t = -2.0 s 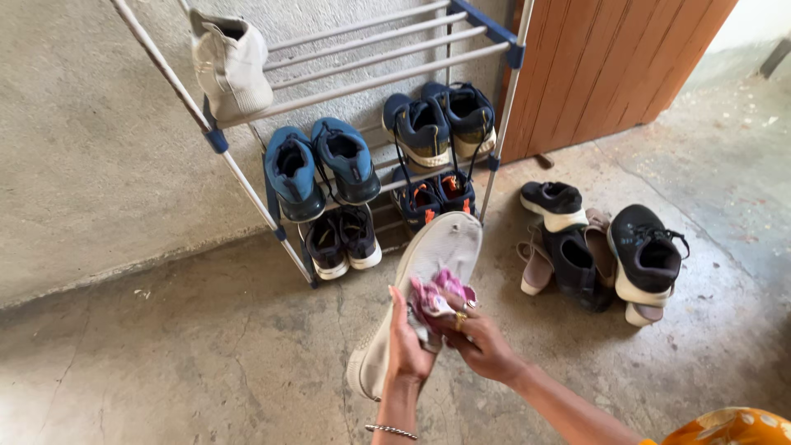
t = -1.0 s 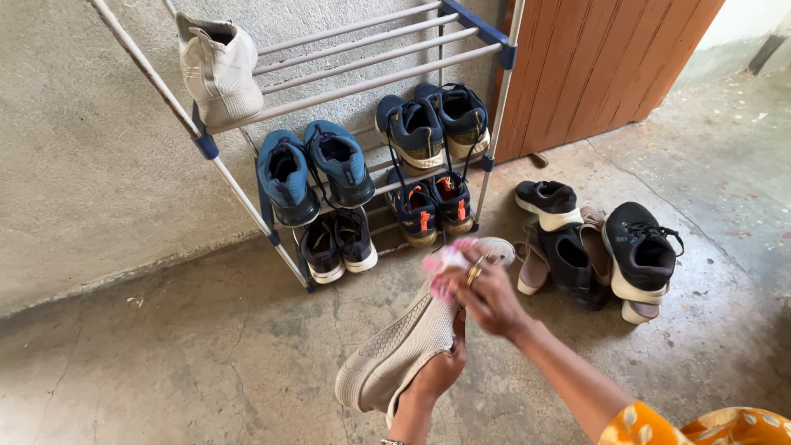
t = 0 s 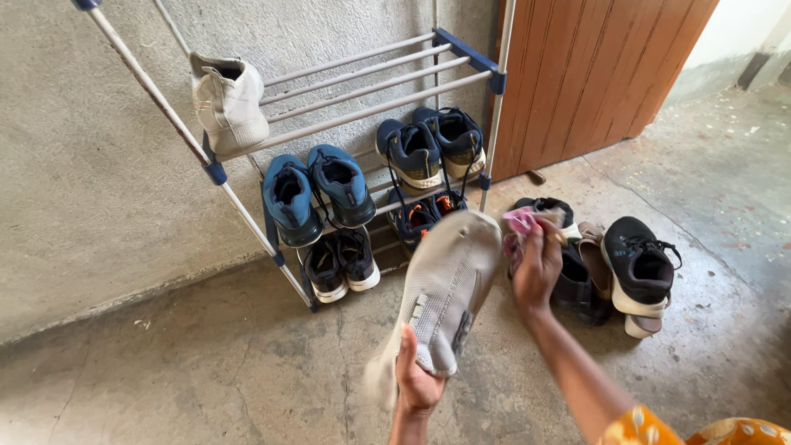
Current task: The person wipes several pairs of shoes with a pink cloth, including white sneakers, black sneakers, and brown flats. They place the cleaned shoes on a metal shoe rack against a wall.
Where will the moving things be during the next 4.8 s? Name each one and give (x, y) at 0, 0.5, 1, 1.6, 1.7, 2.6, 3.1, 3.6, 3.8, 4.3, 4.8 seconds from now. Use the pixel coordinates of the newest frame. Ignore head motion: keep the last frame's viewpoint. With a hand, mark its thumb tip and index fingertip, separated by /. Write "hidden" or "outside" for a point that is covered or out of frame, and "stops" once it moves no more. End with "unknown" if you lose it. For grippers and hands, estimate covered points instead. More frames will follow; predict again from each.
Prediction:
white sneaker with yellow stripes: (439, 297) (419, 305) (397, 306) (414, 324) (405, 325) (426, 309) (402, 315) (399, 313) (391, 307) (402, 312) (402, 318)
pink cloth: (526, 226) (453, 255) (423, 317) (411, 263) (408, 286) (471, 304) (417, 279) (442, 275) (427, 287) (416, 279) (430, 292)
left hand: (406, 326)/(431, 300) (387, 313)/(424, 289) (366, 316)/(400, 291) (359, 317)/(407, 288) (355, 320)/(404, 289) (449, 321)/(443, 317) (382, 313)/(413, 290) (356, 306)/(385, 283) (357, 305)/(386, 282) (373, 303)/(412, 287) (367, 314)/(396, 291)
right hand: (539, 229)/(528, 217) (457, 278)/(450, 260) (424, 342)/(409, 324) (411, 295)/(396, 276) (414, 320)/(394, 305) (449, 315)/(457, 315) (428, 301)/(420, 274) (447, 300)/(437, 280) (440, 324)/(423, 298) (419, 310)/(426, 275) (442, 319)/(434, 298)

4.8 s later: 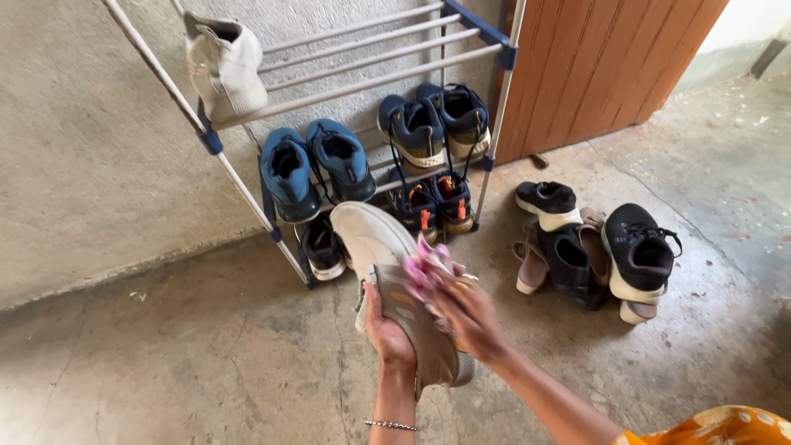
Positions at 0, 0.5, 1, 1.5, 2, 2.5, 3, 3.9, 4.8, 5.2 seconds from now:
white sneaker with yellow stripes: (399, 294) (376, 292) (441, 305) (452, 312) (389, 323) (397, 310) (416, 299) (452, 302) (427, 271) (423, 267)
pink cloth: (429, 268) (434, 323) (500, 300) (489, 277) (447, 275) (445, 248) (483, 253) (468, 231) (446, 247) (465, 264)
left hand: (364, 289)/(395, 266) (338, 286)/(364, 260) (425, 280)/(436, 292) (426, 292)/(457, 293) (406, 287)/(434, 289) (396, 283)/(429, 279) (388, 284)/(422, 275) (414, 273)/(410, 272) (387, 274)/(415, 254) (366, 268)/(388, 245)
right hand: (441, 296)/(433, 275) (442, 362)/(424, 347) (469, 319)/(486, 295) (467, 313)/(480, 281) (437, 304)/(425, 281) (457, 280)/(443, 269) (481, 281)/(479, 266) (447, 254)/(465, 247) (445, 283)/(445, 262) (457, 298)/(452, 278)

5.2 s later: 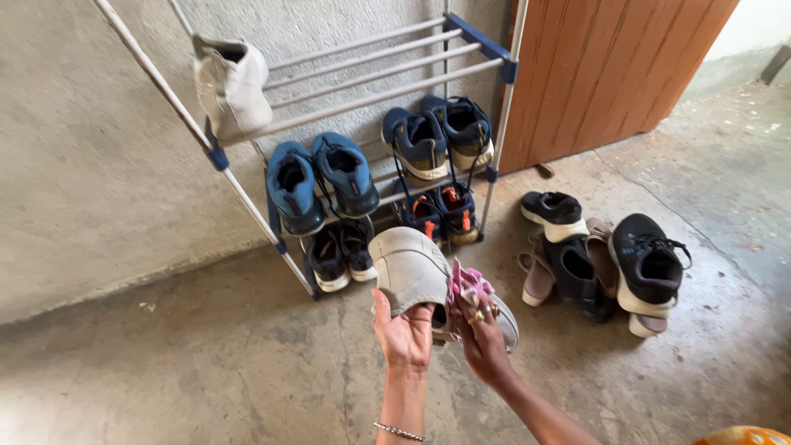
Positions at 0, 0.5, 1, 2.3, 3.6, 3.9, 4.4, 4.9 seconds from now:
white sneaker with yellow stripes: (430, 287) (392, 312) (363, 183) (304, 87) (295, 84) stops
pink cloth: (470, 287) (453, 239) (445, 267) (301, 118) (597, 234) (687, 276) (684, 296) (679, 259)
black lace-up sneaker with blue logo: (645, 262) (645, 262) (645, 262) (645, 262) (645, 262) (645, 262) (645, 262) (646, 222)
left hand: (372, 291)/(394, 268) (442, 255)/(449, 258) (447, 228)/(444, 230) (323, 231)/(307, 199) (487, 283)/(474, 244) (560, 301)/(552, 263) (592, 309)/(585, 280) (603, 248)/(582, 236)
right hand: (463, 320)/(457, 301) (449, 299)/(440, 246) (414, 279)/(447, 230) (288, 133)/(325, 105) (601, 240)/(591, 207) (680, 284)/(696, 265) (663, 288)/(678, 313) (670, 260)/(673, 265)

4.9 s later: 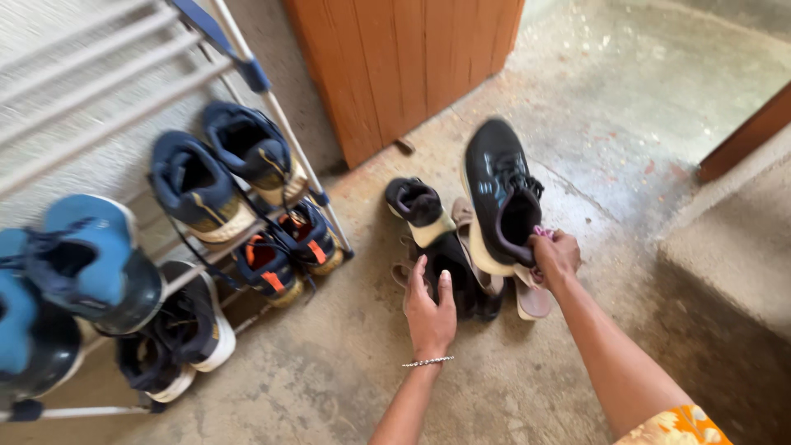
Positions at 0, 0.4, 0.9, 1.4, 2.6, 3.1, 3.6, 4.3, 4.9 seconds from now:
pink cloth: (541, 235) (448, 224) (288, 385) (319, 403) (197, 396) (232, 421) outside outside outside
black lace-up sneaker with blue logo: (501, 198) (390, 117) (91, 366) (161, 363) outside outside outside outside outside
left hand: (445, 273)/(423, 256) (373, 273)/(360, 247) (148, 396)/(215, 379) outside/(181, 416) outside outside/(144, 444) outside outside/(251, 443) outside/(255, 436)
right hand: (532, 239)/(538, 243) (433, 229)/(433, 220) (274, 397)/(288, 374) (291, 404)/(309, 387) outside/(208, 373) outside/(233, 398) outside outside outside

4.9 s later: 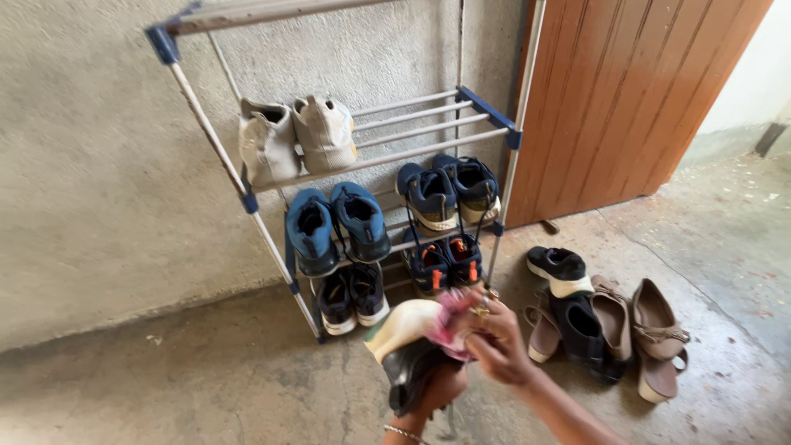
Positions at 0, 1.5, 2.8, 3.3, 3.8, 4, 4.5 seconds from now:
pink cloth: (455, 321) (429, 349) (447, 304) (437, 311) (451, 301) (472, 296) (462, 290)
black lace-up sneaker with blue logo: (418, 346) (441, 335) (414, 336) (421, 339) (427, 340) (419, 351) (416, 348)
left hand: (467, 364)/(457, 333) (475, 364)/(470, 353) (460, 346)/(453, 338) (474, 354)/(467, 343) (470, 355)/(464, 340) (466, 357)/(450, 338) (467, 353)/(450, 334)
right hand: (465, 333)/(452, 336) (445, 366)/(424, 367) (462, 304)/(452, 297) (459, 312)/(446, 303) (456, 319)/(449, 310) (483, 303)/(471, 299) (463, 307)/(458, 307)

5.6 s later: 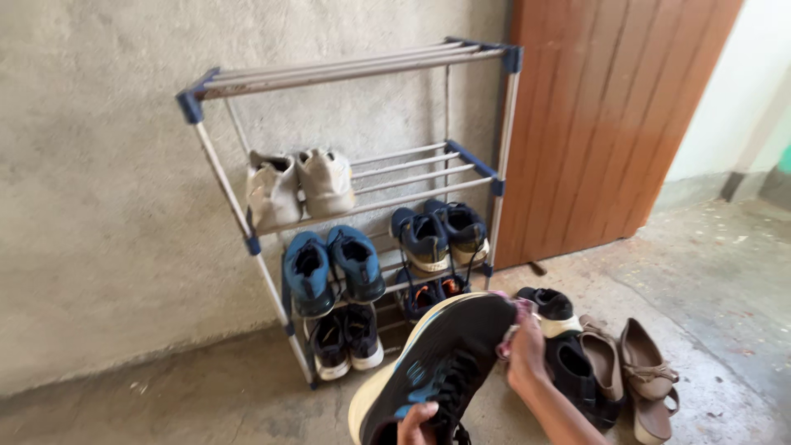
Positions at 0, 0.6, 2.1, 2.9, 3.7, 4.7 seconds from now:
pink cloth: (515, 324) (483, 315) (425, 384) (496, 339) (497, 327) (450, 361)
black lace-up sneaker with blue logo: (435, 368) (416, 391) (431, 392) (426, 400) (438, 377) (415, 362)
left hand: (429, 390)/(427, 379) (455, 407)/(453, 395) (442, 410)/(446, 399) (427, 410)/(431, 402) (425, 381)/(453, 376) (401, 375)/(432, 357)
right hand: (526, 304)/(512, 302) (472, 330)/(460, 314) (432, 403)/(421, 406) (507, 347)/(497, 335) (490, 336)/(500, 324) (448, 379)/(456, 361)

